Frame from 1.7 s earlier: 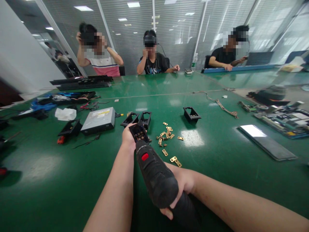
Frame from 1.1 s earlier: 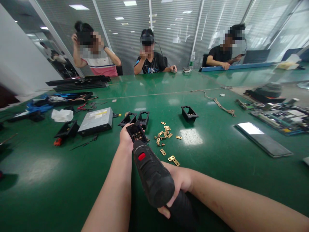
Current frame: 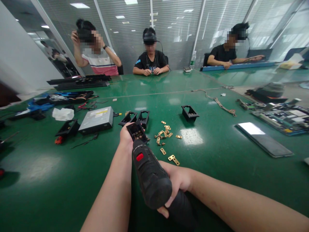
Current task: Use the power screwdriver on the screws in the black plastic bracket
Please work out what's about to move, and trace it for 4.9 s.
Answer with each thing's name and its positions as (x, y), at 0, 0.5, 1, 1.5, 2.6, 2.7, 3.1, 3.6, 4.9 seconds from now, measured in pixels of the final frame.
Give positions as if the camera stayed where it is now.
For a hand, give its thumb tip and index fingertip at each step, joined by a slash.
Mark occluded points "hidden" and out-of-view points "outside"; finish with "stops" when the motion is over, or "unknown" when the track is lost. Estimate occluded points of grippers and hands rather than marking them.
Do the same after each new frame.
black power screwdriver with red switch: (151, 177) (151, 177) (152, 176) (159, 169) (157, 155) (155, 157) (159, 153) (160, 158) (154, 166)
left hand: (134, 124)/(139, 122) (134, 124)/(139, 122) (135, 124)/(140, 123) (135, 123)/(140, 122) (128, 124)/(130, 123) unknown
right hand: (168, 212)/(152, 201) (168, 212)/(156, 202) (170, 211)/(155, 201) (174, 204)/(161, 197) (162, 186)/(157, 172) (161, 185)/(156, 174) (151, 177)/(153, 168) (160, 174)/(149, 141) (150, 194)/(152, 178)

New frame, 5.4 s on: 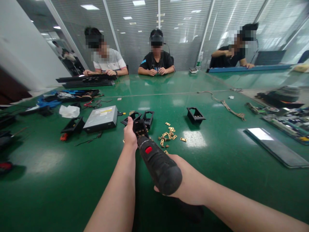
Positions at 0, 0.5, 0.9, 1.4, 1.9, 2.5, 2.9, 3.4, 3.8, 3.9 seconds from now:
black power screwdriver with red switch: (159, 166) (159, 168) (158, 168) (155, 172) (155, 173) (153, 174) (153, 174) (152, 175) stops
right hand: (155, 195)/(157, 178) (155, 192)/(156, 176) (157, 193)/(157, 178) (156, 197)/(152, 178) (156, 203)/(151, 180) (153, 197)/(153, 179) stops

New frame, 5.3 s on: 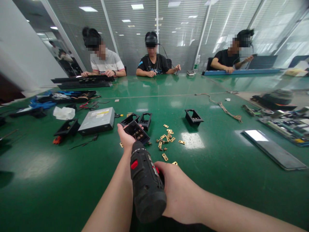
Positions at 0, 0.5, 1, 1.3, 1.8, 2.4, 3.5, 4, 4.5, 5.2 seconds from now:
black power screwdriver with red switch: (147, 185) (148, 182) (154, 176) (153, 176) (153, 177) (153, 177) (152, 179) stops
right hand: (150, 213)/(147, 185) (152, 213)/(146, 185) (156, 209)/(151, 184) (155, 209)/(151, 185) (155, 211)/(152, 186) (156, 208)/(153, 186) stops

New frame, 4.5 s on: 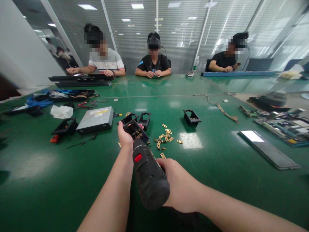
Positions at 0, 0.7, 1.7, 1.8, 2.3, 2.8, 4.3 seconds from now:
black power screwdriver with red switch: (150, 177) (149, 177) (149, 177) (149, 177) (141, 183) (149, 178) (160, 158)
right hand: (153, 204)/(149, 185) (153, 205)/(149, 184) (154, 205)/(150, 183) (153, 206)/(149, 182) (145, 216)/(145, 182) (158, 204)/(154, 181) (160, 189)/(159, 169)

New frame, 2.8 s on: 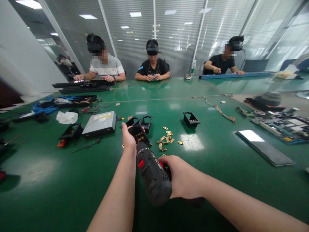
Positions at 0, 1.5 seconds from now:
black power screwdriver with red switch: (153, 176) (163, 158)
left hand: (123, 123)/(136, 125) (129, 122)/(138, 125)
right hand: (162, 199)/(158, 179) (164, 186)/(162, 168)

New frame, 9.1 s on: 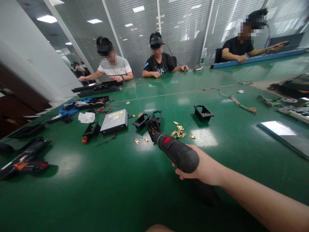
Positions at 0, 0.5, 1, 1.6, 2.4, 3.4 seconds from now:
right hand: (178, 178)/(173, 158) (178, 177)/(174, 160) (178, 177)/(176, 161) (178, 175)/(174, 161) (178, 177)/(173, 159) (179, 181)/(177, 169)

